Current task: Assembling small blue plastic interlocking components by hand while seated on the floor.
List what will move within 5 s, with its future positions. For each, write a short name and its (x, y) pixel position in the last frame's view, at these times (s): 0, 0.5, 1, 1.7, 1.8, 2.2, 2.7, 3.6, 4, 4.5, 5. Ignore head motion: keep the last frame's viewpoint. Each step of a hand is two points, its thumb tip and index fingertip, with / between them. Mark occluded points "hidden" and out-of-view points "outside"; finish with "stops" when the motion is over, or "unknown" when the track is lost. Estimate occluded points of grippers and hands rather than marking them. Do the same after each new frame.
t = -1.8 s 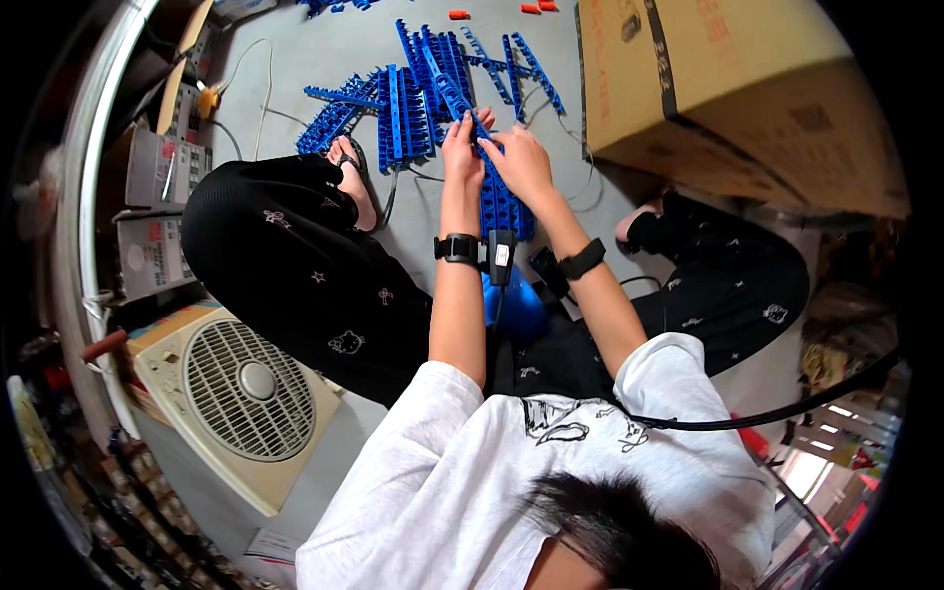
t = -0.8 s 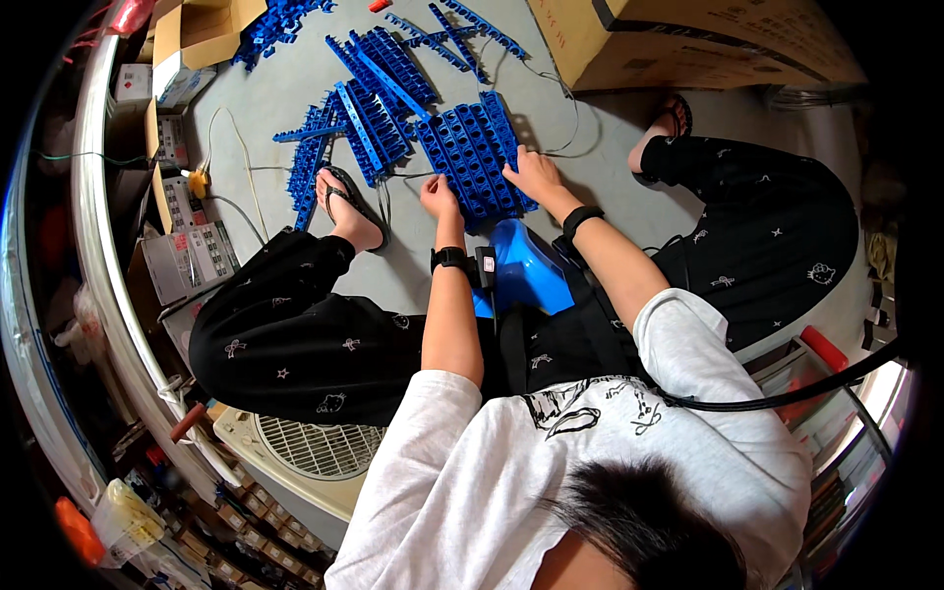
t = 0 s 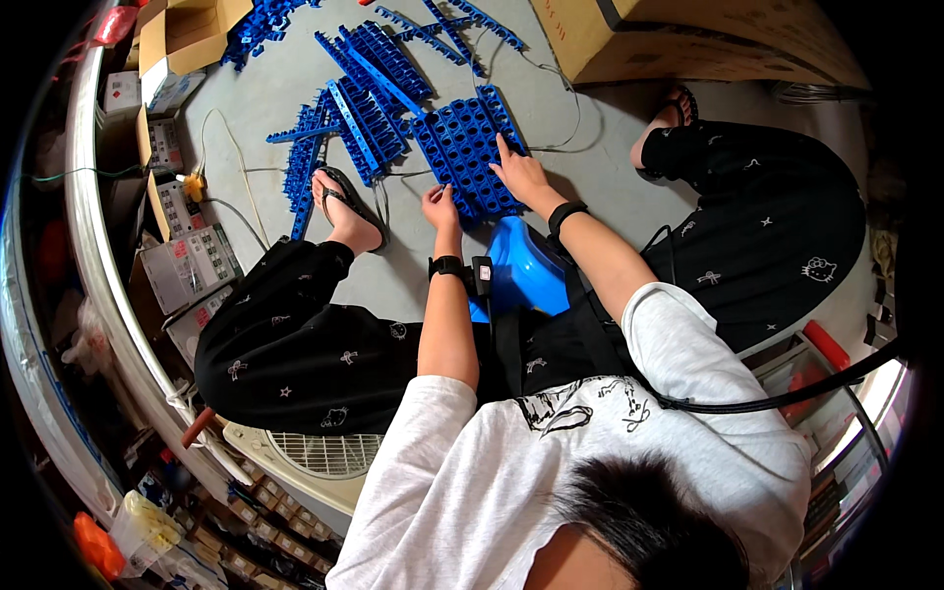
blue notched plastic strip: (488, 21) (488, 21) hidden hidden hidden (435, 58) (417, 54) (416, 127) (434, 64) (392, 115) (404, 126)
blue notched plastic strip: hidden hidden hidden hidden hidden hidden hidden (393, 132) (351, 117) (373, 116) (399, 126)
left hand: (448, 179)/(439, 180) (410, 135)/(409, 139) (416, 120)/(419, 122) (416, 127)/(419, 126) (420, 123)/(423, 122) (403, 123)/(416, 121) (406, 132)/(421, 129) (388, 117)/(402, 118) (374, 109)/(386, 95) (384, 113)/(403, 104) (387, 116)/(421, 107)
right hand: (491, 163)/(502, 130) (493, 25)/(508, 20) (479, 29)/(485, 22) (437, 48)/(446, 43) (443, 44)/(453, 40) (415, 84)/(437, 86) (406, 95)/(430, 76) (434, 162)/(445, 148) (434, 73)/(438, 91) (387, 109)/(401, 114) (394, 115)/(421, 121)

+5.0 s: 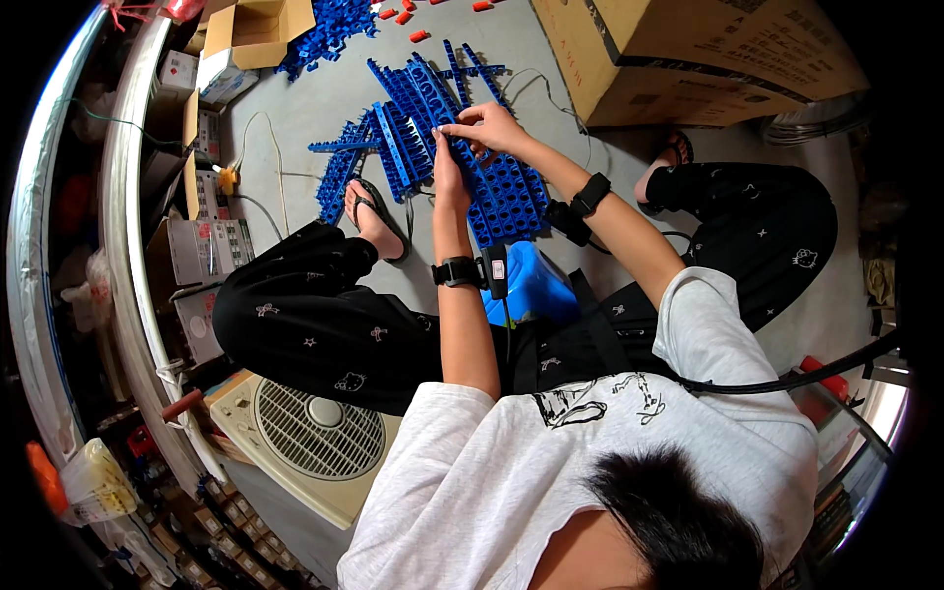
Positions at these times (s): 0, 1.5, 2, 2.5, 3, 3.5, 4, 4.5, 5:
blue notched plastic strip: (451, 136) (480, 135) (514, 141) (536, 168) (531, 174) (534, 172) (529, 165) stops
blue notched plastic strip: (445, 137) (476, 138) (510, 144) (531, 169) (526, 175) (529, 172) (524, 166) stops
left hand: (436, 128)/(466, 125) (471, 135)/(483, 132) (510, 154)/(521, 156) (469, 190)/(462, 194) (461, 212)/(456, 221) (475, 189)/(458, 194) (467, 184)/(457, 187) (452, 191)/(450, 195) (455, 202)/(455, 203)
right hand: (444, 125)/(466, 136) (463, 114)/(478, 124) (499, 127)/(509, 132) (527, 153)/(534, 162) (521, 159)/(535, 156) (533, 158)/(544, 156) (534, 144)/(542, 145) (477, 191)/(475, 174) (468, 190)/(459, 181)

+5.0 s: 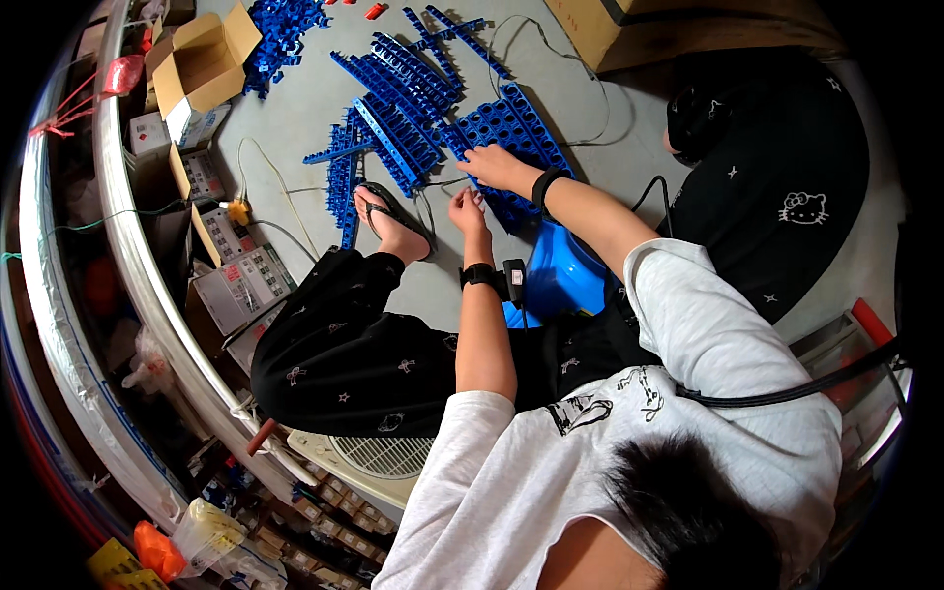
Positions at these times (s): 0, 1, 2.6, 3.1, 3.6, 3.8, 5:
blue notched plastic strip: hidden (403, 152) (369, 76) (260, 247) (243, 252) (334, 221) (371, 188)
blue notched plastic strip: hidden hidden (383, 69) (268, 228) (239, 220) (314, 211) (371, 182)
left hand: (466, 183)/(467, 182) (399, 150)/(404, 145) (298, 100)/(320, 81) unknown
right hand: (476, 168)/(464, 162) (454, 179)/(451, 154) (345, 62)/(355, 58) (220, 163)/(229, 144) (264, 260)/(277, 218) (334, 195)/(375, 181) (401, 172)/(393, 146)

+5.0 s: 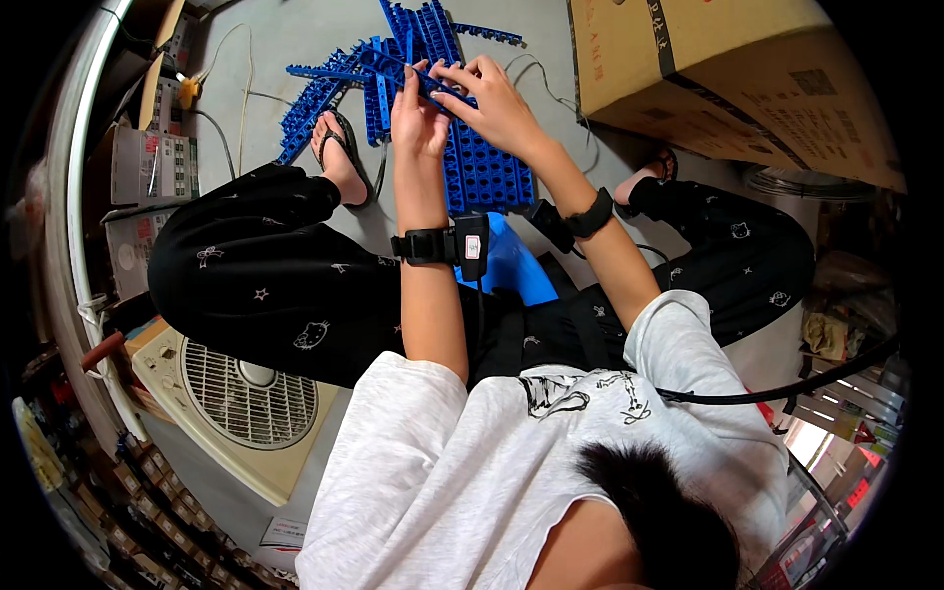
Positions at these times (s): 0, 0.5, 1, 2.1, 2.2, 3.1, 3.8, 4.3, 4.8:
blue notched plastic strip: (420, 86) (443, 106) (461, 147) (444, 145) (445, 143) (443, 155) hidden hidden hidden
blue notched plastic strip: (426, 80) (447, 102) (466, 147) (450, 144) (451, 143) (449, 155) hidden hidden hidden
blue notched plastic strip: hidden hidden hidden hidden hidden hidden (375, 144) (377, 137) (390, 109)
blue notched plastic strip: hidden hidden hidden hidden hidden hidden hidden (407, 110) (440, 123)
left hand: (404, 69)/(423, 61) (427, 76)/(441, 76) (423, 133)/(425, 135) (436, 161)/(442, 168) (439, 160)/(446, 167) (386, 130)/(392, 129) (349, 139)/(373, 135) (359, 122)/(373, 126) (366, 83)/(389, 82)
right hand: (441, 95)/(444, 72) (450, 125)/(466, 103) (463, 155)/(485, 149) (445, 148)/(467, 147) (445, 144)/(468, 146) (401, 69)/(417, 71) (383, 103)/(394, 100) (371, 77)/(391, 80) (444, 106)/(445, 104)

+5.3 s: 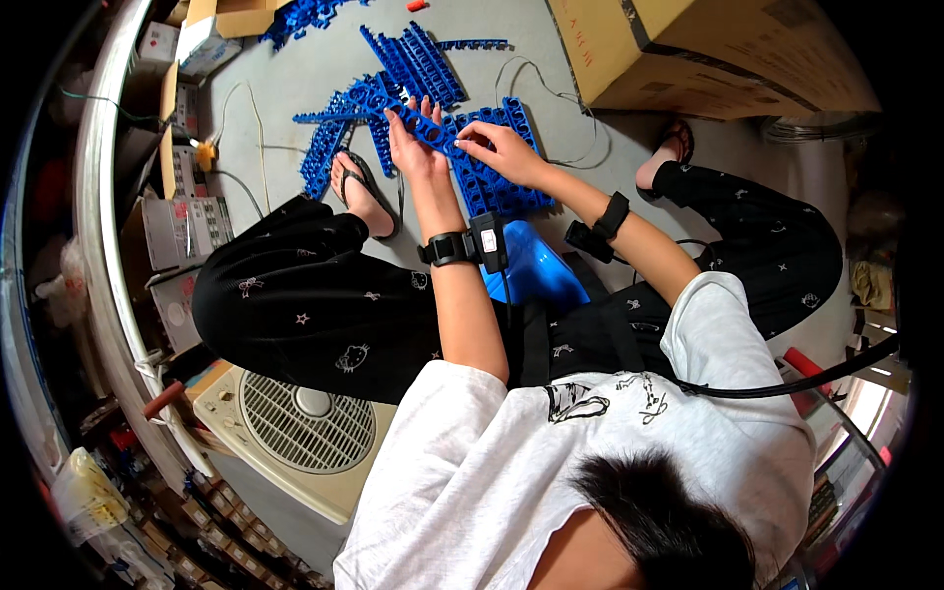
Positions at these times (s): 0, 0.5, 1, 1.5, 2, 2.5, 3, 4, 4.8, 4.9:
blue notched plastic strip: (425, 133) (429, 125) (431, 123) (434, 120) (434, 116) (429, 117) (421, 119) (439, 127) (483, 144) (484, 146)
blue notched plastic strip: (434, 130) (436, 117) (438, 115) (440, 113) (440, 110) (435, 111) (427, 113) (443, 121) (489, 142) (489, 144)
left hand: (383, 111)/(401, 102) (394, 102)/(426, 92) (394, 104)/(426, 91) (398, 100)/(428, 88) (400, 94)/(433, 82) (401, 95)/(420, 83) (385, 100)/(406, 84) (417, 98)/(429, 97) (461, 164)/(459, 166) (465, 166)/(462, 167)
right hand: (462, 141)/(464, 136) (466, 141)/(468, 142) (467, 141)/(472, 139) (469, 142)/(472, 141) (471, 144)/(472, 138) (465, 142)/(470, 138) (460, 143)/(459, 138) (465, 166)/(474, 134) (499, 172)/(509, 145) (500, 174)/(510, 145)

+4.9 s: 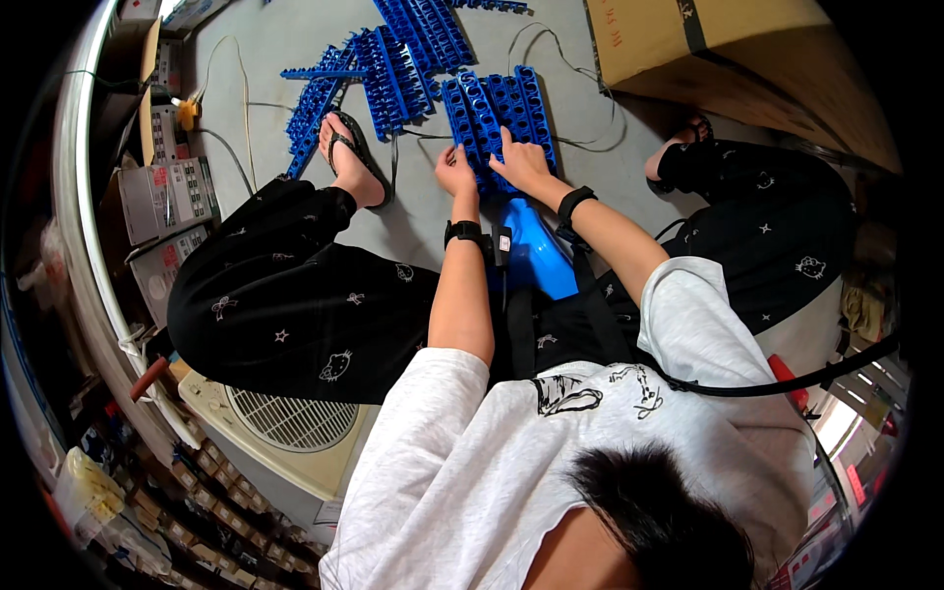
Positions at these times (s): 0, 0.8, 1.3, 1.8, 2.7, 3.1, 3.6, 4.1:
blue notched plastic strip: hidden hidden hidden hidden (455, 61) (434, 109) (431, 98) (433, 94)
blue notched plastic strip: hidden hidden hidden hidden (462, 61) (459, 98) (465, 83) (482, 30)
left hand: (457, 140)/(454, 140) (463, 151)/(456, 145) (458, 140)/(448, 145) (411, 101)/(409, 101) (409, 69)/(433, 67) (402, 72)/(425, 52) (402, 59)/(424, 41) (397, 63)/(410, 45)
right hand: (493, 153)/(506, 124) (480, 156)/(493, 125) (485, 123)/(501, 108) (442, 46)/(455, 44) (462, 61)/(463, 84) (456, 80)/(462, 105) (464, 79)/(469, 75) (474, 73)/(495, 80)

